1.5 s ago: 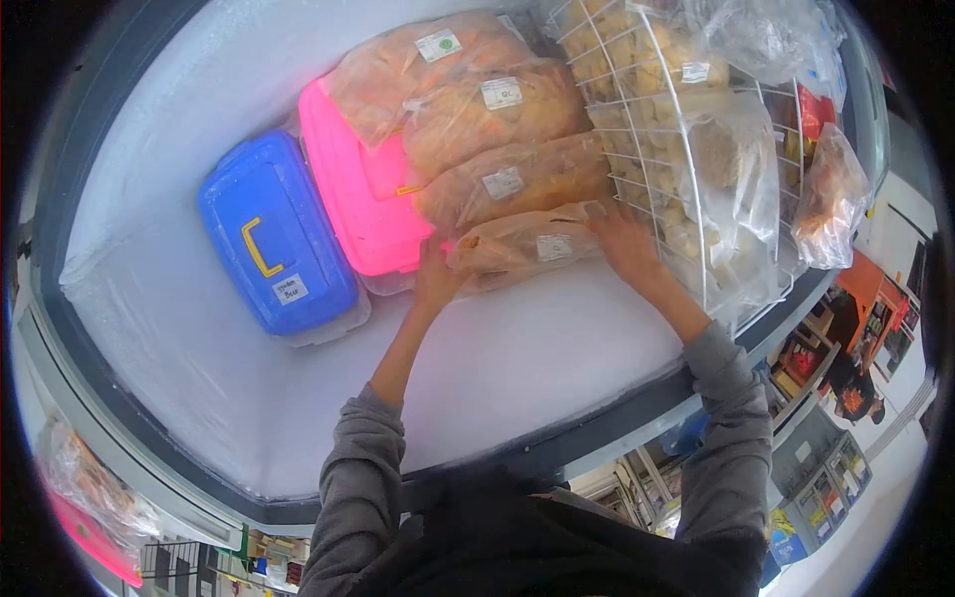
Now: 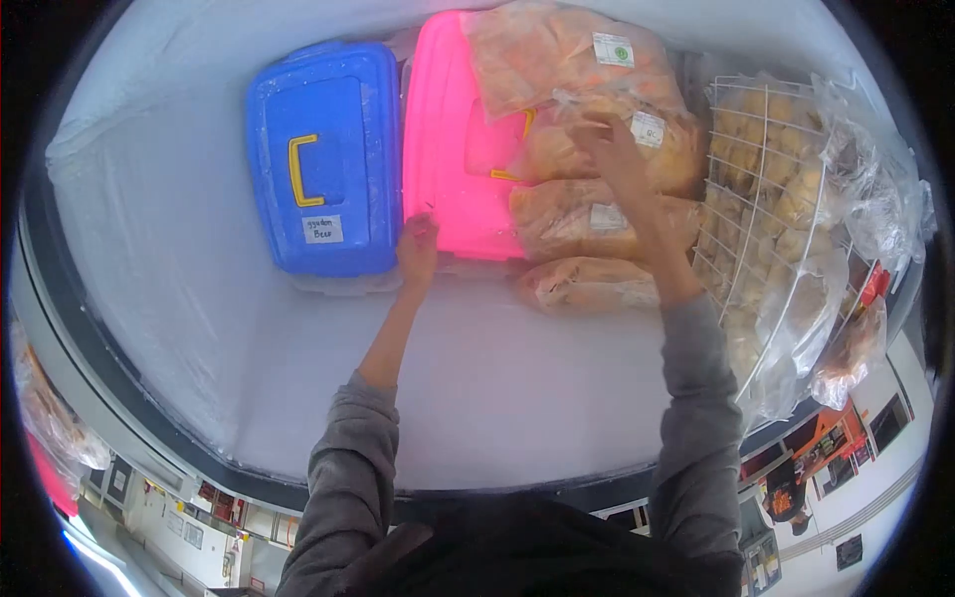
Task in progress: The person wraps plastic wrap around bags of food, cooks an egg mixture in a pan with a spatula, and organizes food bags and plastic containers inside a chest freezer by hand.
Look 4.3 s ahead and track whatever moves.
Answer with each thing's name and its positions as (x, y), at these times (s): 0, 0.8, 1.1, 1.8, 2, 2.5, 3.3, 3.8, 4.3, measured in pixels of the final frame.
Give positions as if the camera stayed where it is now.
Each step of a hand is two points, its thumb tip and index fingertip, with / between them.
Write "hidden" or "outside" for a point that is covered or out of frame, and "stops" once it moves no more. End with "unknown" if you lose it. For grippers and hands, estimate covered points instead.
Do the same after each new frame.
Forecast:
clear bag of pinkish frozen food with green-dot label: (567, 57) (584, 62) (619, 116) (593, 244) (585, 244) (570, 254) (591, 241) (610, 268) (586, 295)
left hand: (436, 219)/(428, 211) (568, 60)/(547, 52) (622, 162)/(592, 108) (546, 259)/(545, 204) (537, 231)/(521, 184) (491, 232)/(484, 230) (570, 206)/(567, 182) (576, 269)/(583, 245) (536, 443)/(563, 427)
right hand: (575, 138)/(586, 123) (595, 255)/(590, 241) (726, 250)/(721, 240) (621, 225)/(626, 175) (603, 226)/(590, 183) (603, 229)/(592, 214) (630, 221)/(630, 194) (636, 305)/(625, 234) (612, 421)/(587, 348)

